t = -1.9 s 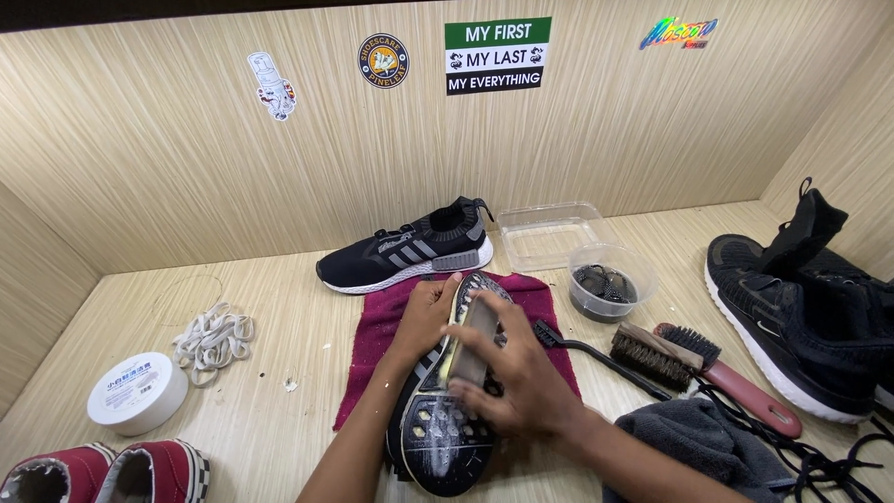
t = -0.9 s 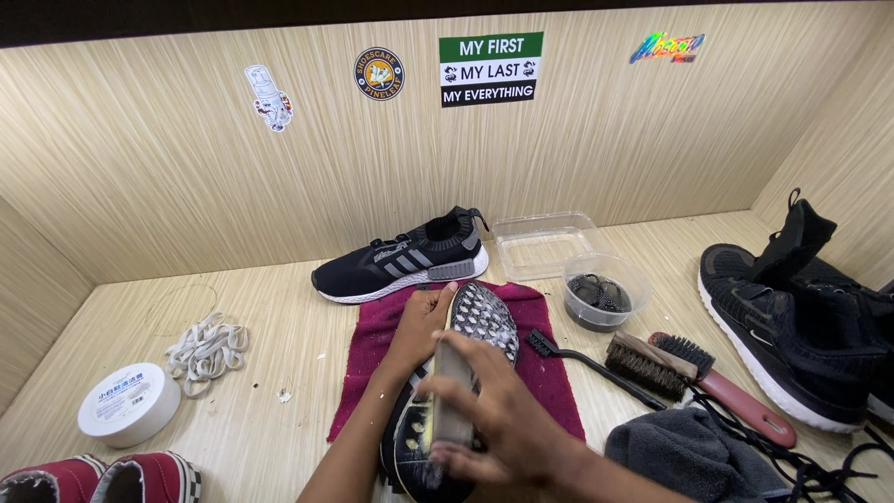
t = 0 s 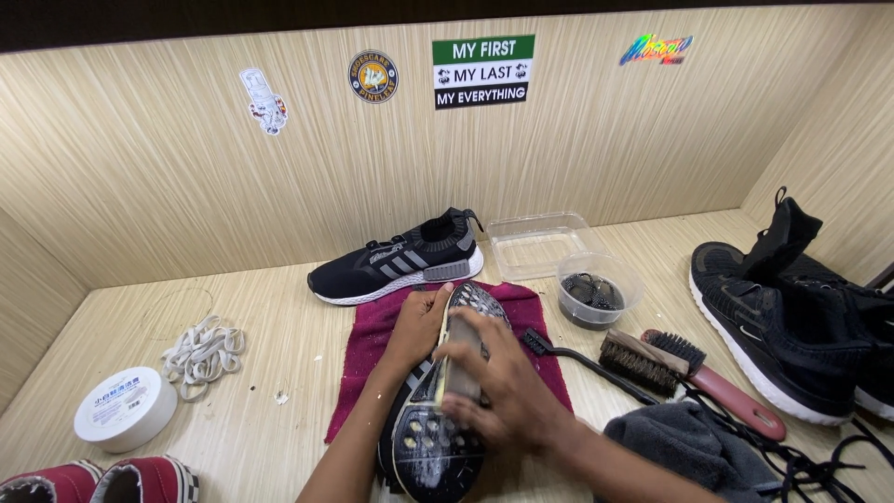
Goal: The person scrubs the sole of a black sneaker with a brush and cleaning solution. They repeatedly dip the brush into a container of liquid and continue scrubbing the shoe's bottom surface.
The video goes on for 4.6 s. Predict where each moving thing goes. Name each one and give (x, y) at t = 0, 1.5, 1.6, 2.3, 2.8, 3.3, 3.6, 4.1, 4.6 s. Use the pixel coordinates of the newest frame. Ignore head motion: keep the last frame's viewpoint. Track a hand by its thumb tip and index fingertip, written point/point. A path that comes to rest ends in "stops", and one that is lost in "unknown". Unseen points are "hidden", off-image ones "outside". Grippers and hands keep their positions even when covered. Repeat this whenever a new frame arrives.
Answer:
wooden scrub brush with yellow bristles: (461, 361) (459, 458) (464, 422) (483, 349) (460, 389) (449, 444) (471, 324) (482, 313) (472, 327)
right hand: (438, 404)/(435, 356) (445, 487)/(426, 462) (455, 484)/(434, 408) (455, 380)/(461, 315) (430, 434)/(433, 348) (431, 500)/(408, 415) (443, 354)/(452, 292) (456, 336)/(462, 287) (444, 361)/(449, 306)

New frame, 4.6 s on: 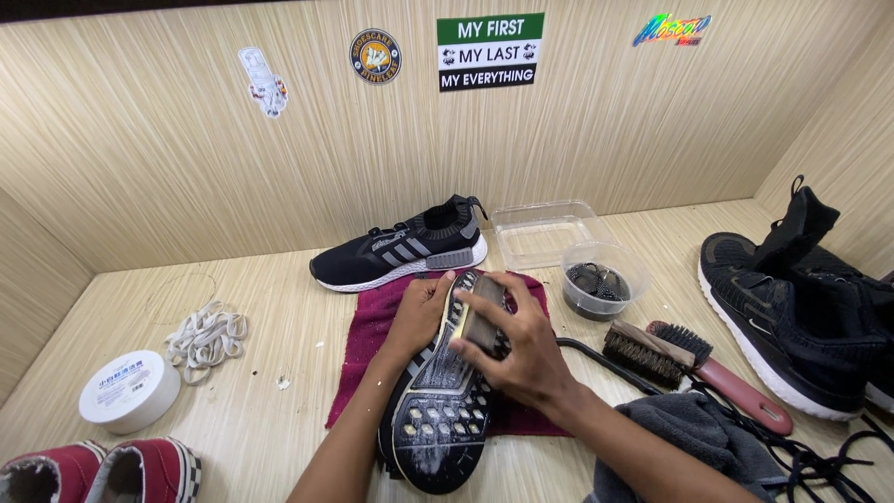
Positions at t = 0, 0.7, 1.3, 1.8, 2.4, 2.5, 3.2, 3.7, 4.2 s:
wooden scrub brush with yellow bristles: (481, 313) (466, 365) (489, 305) (502, 302) (483, 330) (458, 407) (487, 311) (503, 303) (497, 311)
right hand: (453, 346)/(458, 291) (443, 412)/(433, 351) (460, 325)/(467, 282) (475, 318)/(481, 281) (457, 368)/(455, 324) (436, 470)/(421, 400) (458, 340)/(463, 298) (472, 321)/(475, 289) (470, 333)/(476, 302)

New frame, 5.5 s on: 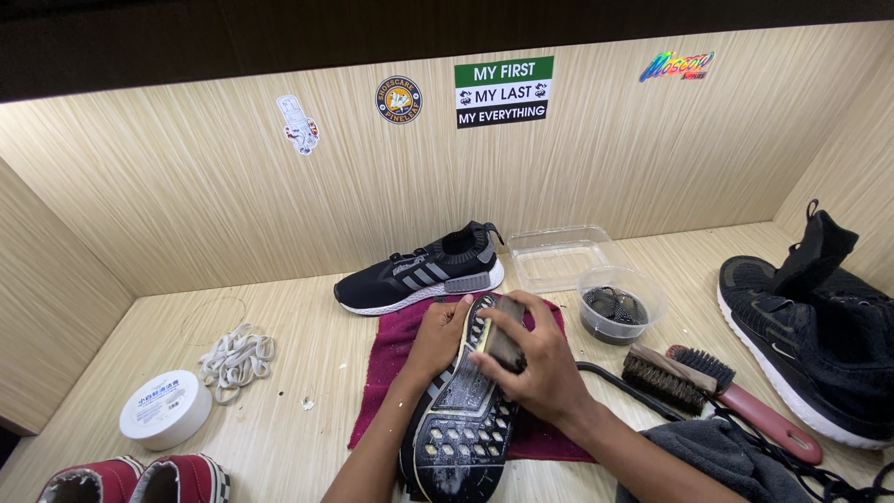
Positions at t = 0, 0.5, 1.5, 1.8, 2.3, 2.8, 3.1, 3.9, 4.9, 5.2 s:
wooden scrub brush with yellow bristles: (500, 331) (519, 324) (528, 322) (484, 376) (495, 347) (492, 339) (484, 435) (503, 330) (505, 340) (496, 343)
right hand: (472, 358)/(479, 313) (485, 348)/(493, 309) (509, 320)/(512, 303) (459, 427)/(457, 366) (468, 385)/(470, 331) (465, 377)/(468, 324) (469, 473)/(451, 407) (474, 355)/(483, 314) (477, 365)/(483, 329) (467, 381)/(468, 330)

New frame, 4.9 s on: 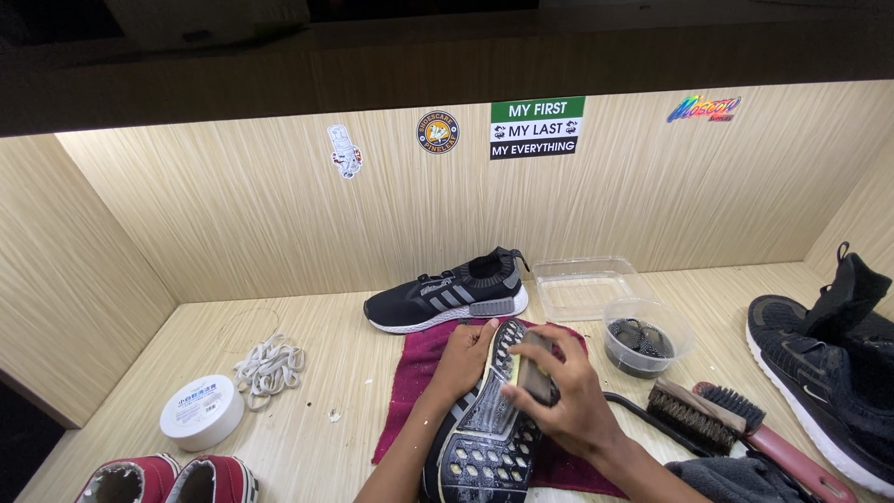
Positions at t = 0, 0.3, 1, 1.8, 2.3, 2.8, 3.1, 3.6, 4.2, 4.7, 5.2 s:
black sneaker with grey stripes and treaded sole: (486, 419) (487, 423) (484, 423) (479, 430) stops
wooden scrub brush with yellow bristles: (532, 366) (523, 369) (516, 412) (532, 338) (530, 324) (538, 331) (500, 405) (520, 406) (553, 364) (544, 362) (544, 364)
right hand: (504, 389)/(510, 354) (493, 404)/(496, 354) (491, 449)/(486, 393) (504, 354)/(517, 315) (501, 335)/(518, 302) (513, 337)/(528, 308) (481, 447)/(477, 386) (498, 440)/(500, 383) (524, 370)/(537, 343) (514, 378)/(525, 344) (519, 378)/(528, 340)

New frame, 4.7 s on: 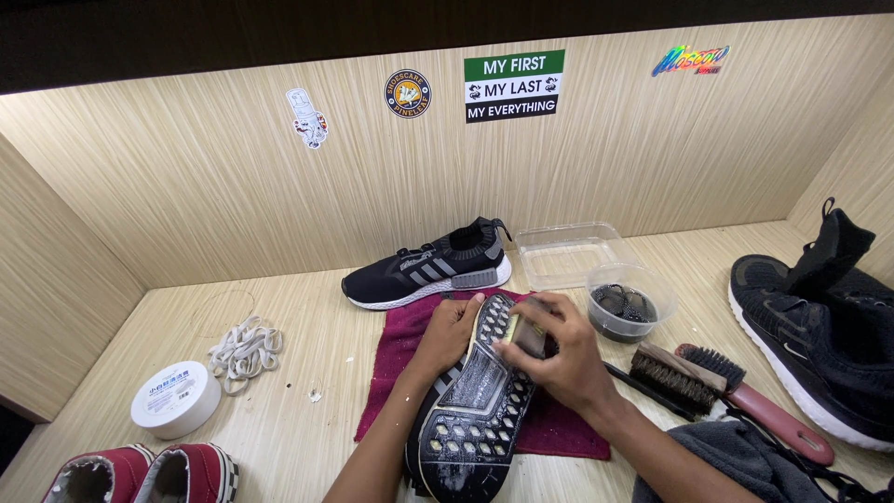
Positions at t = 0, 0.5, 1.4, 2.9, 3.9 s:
wooden scrub brush with yellow bristles: (528, 330) (529, 332) (512, 355) (517, 331) (505, 332)
right hand: (499, 348)/(509, 313) (504, 347)/(512, 309) (486, 385)/(494, 336) (485, 353)/(499, 311) (475, 358)/(489, 309)

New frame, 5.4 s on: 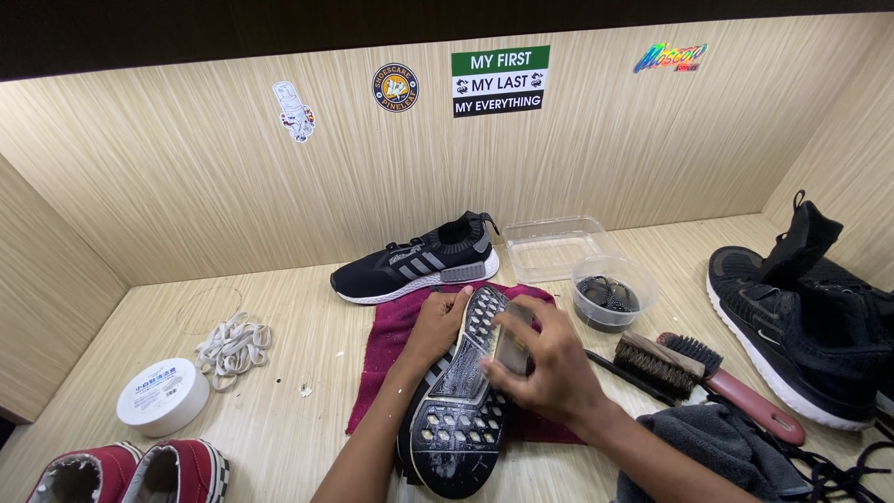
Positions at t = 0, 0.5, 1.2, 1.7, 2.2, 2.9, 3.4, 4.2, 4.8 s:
wooden scrub brush with yellow bristles: (510, 341) (502, 353) (494, 411) (491, 393) (482, 369) (499, 321) (487, 339) (497, 326) (506, 320)
right hand: (482, 366)/(496, 322) (469, 383)/(484, 332) (480, 457)/(466, 388) (471, 436)/(464, 373) (455, 410)/(460, 356) (469, 355)/(483, 306) (452, 376)/(466, 319) (479, 354)/(484, 305) (475, 352)/(494, 297)

